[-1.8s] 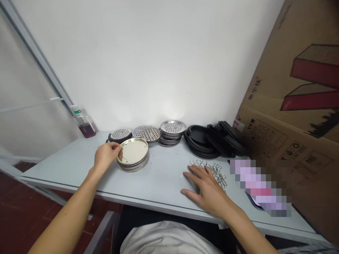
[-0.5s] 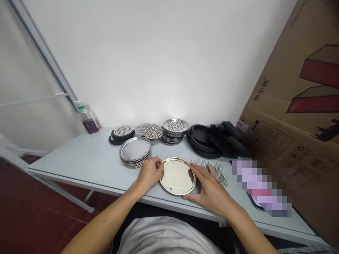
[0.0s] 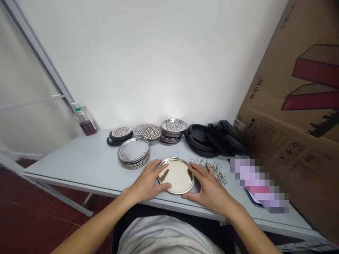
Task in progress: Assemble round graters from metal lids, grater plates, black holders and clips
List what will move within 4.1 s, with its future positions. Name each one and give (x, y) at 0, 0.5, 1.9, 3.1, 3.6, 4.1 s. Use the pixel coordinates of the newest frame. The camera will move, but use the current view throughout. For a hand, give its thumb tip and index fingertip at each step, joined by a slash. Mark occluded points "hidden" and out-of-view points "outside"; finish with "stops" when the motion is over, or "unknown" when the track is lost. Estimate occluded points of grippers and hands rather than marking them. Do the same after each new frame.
flat perforated grater plate: (151, 132) (151, 132) (153, 131) (155, 132) (156, 132) (169, 144)
left hand: (169, 185)/(169, 165) (171, 197)/(169, 170) (155, 140)/(154, 134) (155, 138)/(154, 135) (154, 134)/(154, 133) (161, 148)/(165, 148)
right hand: (184, 196)/(185, 168) (185, 195)/(186, 172) (184, 196)/(185, 173) (184, 196)/(186, 169) (185, 195)/(185, 164) (185, 195)/(188, 161)

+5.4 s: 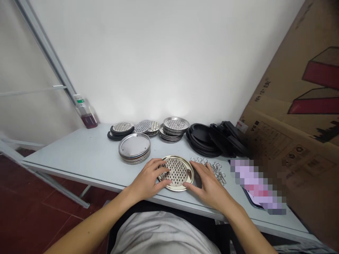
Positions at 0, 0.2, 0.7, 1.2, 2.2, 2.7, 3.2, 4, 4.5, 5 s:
left hand: (171, 181)/(172, 171) (172, 184)/(173, 172) (172, 187)/(174, 172) (172, 188)/(174, 173) (172, 188)/(174, 172) (172, 188)/(173, 166) (173, 188)/(173, 166) (172, 187)/(173, 166) (175, 130)/(172, 124) (175, 130)/(172, 129)
right hand: (186, 184)/(188, 162) (185, 189)/(187, 161) (184, 189)/(187, 165) (184, 190)/(187, 170) (184, 190)/(186, 170) (184, 189)/(187, 169) (184, 189)/(186, 167) (184, 189)/(186, 165) stops

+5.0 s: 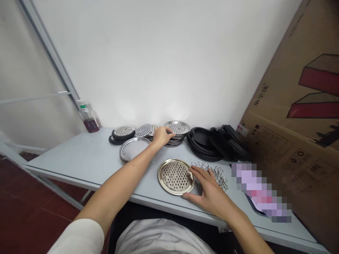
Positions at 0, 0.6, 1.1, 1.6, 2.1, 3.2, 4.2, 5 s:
rimmed silver perforated grater lid: (177, 128) (177, 126) (189, 140) (185, 162) (179, 167) (176, 174) stops
left hand: (175, 134)/(172, 133) (175, 130)/(174, 128) (175, 145)/(173, 142) (163, 161)/(165, 160) (164, 169)/(161, 169) (164, 183)/(161, 165) (167, 192)/(166, 165) (167, 192)/(168, 167)
right hand: (185, 194)/(187, 169) (185, 194)/(188, 168) (198, 172)/(209, 153) (209, 171)/(211, 160) (194, 176)/(196, 163) (187, 194)/(189, 167) (187, 192)/(188, 170) (186, 191)/(186, 171)

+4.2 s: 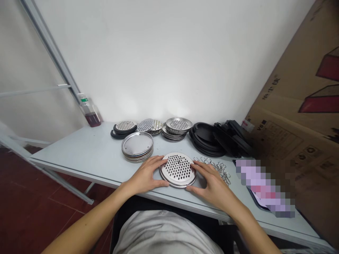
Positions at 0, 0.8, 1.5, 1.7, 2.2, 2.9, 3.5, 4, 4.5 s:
right hand: (189, 186)/(191, 165) (188, 186)/(189, 166) (188, 186)/(189, 166) (189, 186)/(189, 166) (188, 186)/(188, 166) (224, 152)/(221, 145) (226, 148)/(224, 142) (224, 148)/(221, 142) (225, 145)/(228, 140)

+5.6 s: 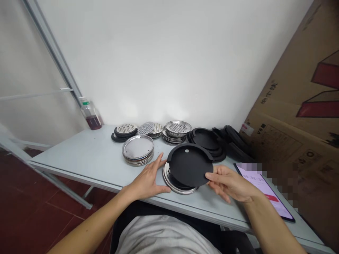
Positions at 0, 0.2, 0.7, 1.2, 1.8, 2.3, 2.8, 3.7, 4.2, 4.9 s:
rimmed silver perforated grater lid: (168, 176) (180, 192) (190, 187) (189, 186) (197, 173) (200, 174) (202, 175) (192, 174) (190, 174) (189, 174)
round black holder: (190, 165) (184, 169) (177, 168) (176, 167) (175, 166) (174, 169) (173, 171) (171, 173) (169, 174) (168, 174)
left hand: (168, 192)/(163, 153) (169, 192)/(167, 156) (168, 183)/(167, 171) (168, 182)/(164, 173) (169, 181)/(162, 173) (170, 186)/(163, 170) (170, 190)/(168, 168) (171, 192)/(175, 170) (173, 196)/(177, 171) (173, 192)/(175, 168)
right hand: (205, 174)/(214, 189) (200, 176)/(205, 189) (198, 167)/(203, 175) (195, 171)/(198, 173) (208, 165)/(205, 160) unknown

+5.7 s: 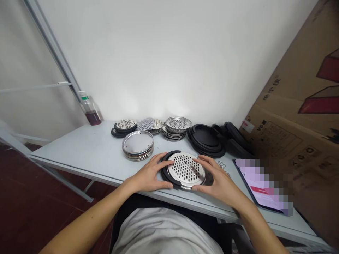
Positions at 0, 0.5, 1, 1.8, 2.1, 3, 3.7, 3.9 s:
rimmed silver perforated grater lid: (186, 169) (185, 169) (183, 168) (182, 169) (181, 168) (181, 151) hidden hidden
round black holder: (166, 170) (165, 170) (164, 171) (164, 172) (163, 172) (179, 159) (179, 168) (178, 169)
left hand: (172, 189)/(175, 162) (172, 189)/(174, 162) (172, 190)/(172, 155) (172, 191)/(173, 157) (172, 191)/(173, 157) (164, 164)/(165, 156) (164, 161)/(165, 155) (163, 160)/(165, 156)
right hand: (194, 186)/(194, 161) (194, 185)/(194, 160) (192, 184)/(193, 162) (191, 187)/(191, 161) (190, 186)/(190, 161) (198, 170)/(200, 150) (195, 172)/(191, 164) (195, 173)/(191, 165)

